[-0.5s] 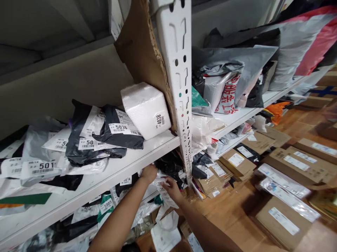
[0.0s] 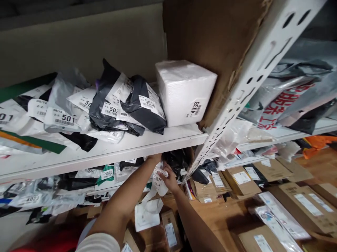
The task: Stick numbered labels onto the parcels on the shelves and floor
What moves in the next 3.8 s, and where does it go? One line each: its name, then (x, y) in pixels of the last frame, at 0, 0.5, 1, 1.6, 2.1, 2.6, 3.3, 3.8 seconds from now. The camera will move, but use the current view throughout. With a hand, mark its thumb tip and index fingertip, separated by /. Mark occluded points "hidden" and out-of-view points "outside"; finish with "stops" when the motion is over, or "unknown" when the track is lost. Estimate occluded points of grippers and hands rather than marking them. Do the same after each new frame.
strip of numbered labels: (158, 182) (163, 175) (164, 174) (168, 174) (166, 174) (155, 178) (156, 182) (176, 190)
right hand: (159, 171)/(163, 175) (164, 167)/(167, 171) (166, 166)/(168, 170) (168, 165)/(170, 167) (168, 162)/(173, 169) (158, 166)/(158, 174) (159, 173)/(162, 184) (181, 177)/(178, 182)

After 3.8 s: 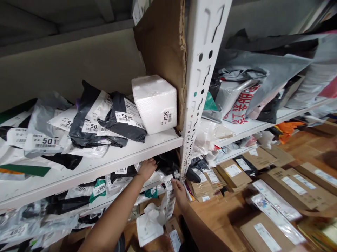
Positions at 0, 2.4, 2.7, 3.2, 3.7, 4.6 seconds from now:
strip of numbered labels: (170, 194) (164, 180) (161, 177) (162, 177) (172, 200) (174, 180)
right hand: (172, 180)/(171, 186) (163, 172)/(162, 173) (163, 162)/(160, 164) (165, 164)/(165, 171) (175, 188)/(180, 199) (176, 172)/(176, 171)

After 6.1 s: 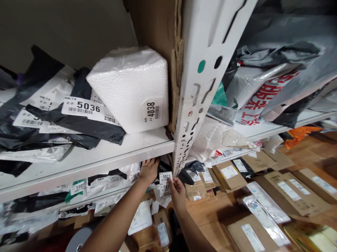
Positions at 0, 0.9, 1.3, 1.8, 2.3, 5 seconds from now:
strip of numbered labels: (166, 186) (160, 187) (159, 185) (166, 200) (164, 219) hidden
label numbered 5021: (166, 176) (159, 175) (158, 172) (159, 168) (159, 171) (159, 171)
left hand: (154, 165)/(160, 158) (159, 170)/(160, 171) (159, 169)/(158, 169) (157, 167)/(159, 161) (161, 210)/(164, 209) unknown
right hand: (169, 179)/(169, 180) (162, 176)/(161, 178) (161, 174)/(163, 182) (168, 185)/(173, 196) (163, 211)/(169, 215) unknown

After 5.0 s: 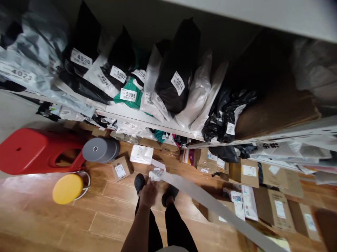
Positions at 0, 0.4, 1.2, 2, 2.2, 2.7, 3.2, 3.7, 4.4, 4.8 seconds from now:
strip of numbered labels: hidden hidden (174, 161) (176, 149) (177, 150) (169, 154) (168, 150) (168, 150) (166, 150) (165, 147)

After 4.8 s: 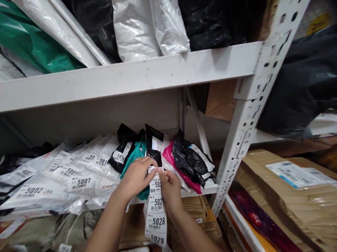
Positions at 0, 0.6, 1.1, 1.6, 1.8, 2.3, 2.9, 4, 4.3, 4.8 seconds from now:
strip of numbered labels: (157, 207) (158, 204) (165, 215) (158, 206) (153, 208) (160, 204) (165, 195) (165, 198) (165, 195) (163, 199)
label numbered 5025: (154, 172) (156, 171) (157, 172) (162, 170) (162, 170) hidden hidden hidden hidden hidden
label numbered 5026: (156, 186) (156, 184) (156, 200) (153, 191) (151, 194) (159, 191) (165, 171) (169, 169) (169, 168) (172, 171)
left hand: (157, 168)/(157, 169) (154, 164)/(156, 167) (156, 166)/(157, 160) (159, 165)/(162, 165) (158, 165)/(162, 165) (158, 161)/(159, 154) (161, 164)/(166, 166) (164, 168)/(160, 171) (163, 172)/(159, 169) (164, 177)/(162, 172)
right hand: (158, 168)/(160, 180) (161, 173)/(166, 188) (161, 190)/(167, 201) (160, 190)/(160, 197) (158, 192)/(158, 201) (168, 188)/(168, 198) (166, 170)/(165, 177) (165, 174)/(164, 170) (165, 170)/(163, 176) (166, 174)/(161, 176)

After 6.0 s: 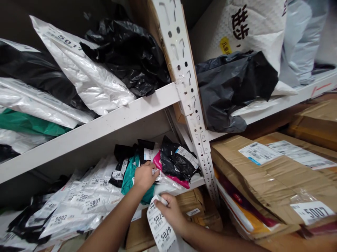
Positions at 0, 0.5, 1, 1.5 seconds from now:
strip of numbered labels: (161, 224) (159, 202) (160, 189) (159, 189)
left hand: (158, 170)/(156, 170) (153, 165)/(156, 160) (154, 167)/(159, 172) (158, 165)/(158, 165)
right hand: (154, 198)/(162, 206) (155, 184)/(156, 184) (160, 169)/(160, 179) (159, 169)/(160, 170)

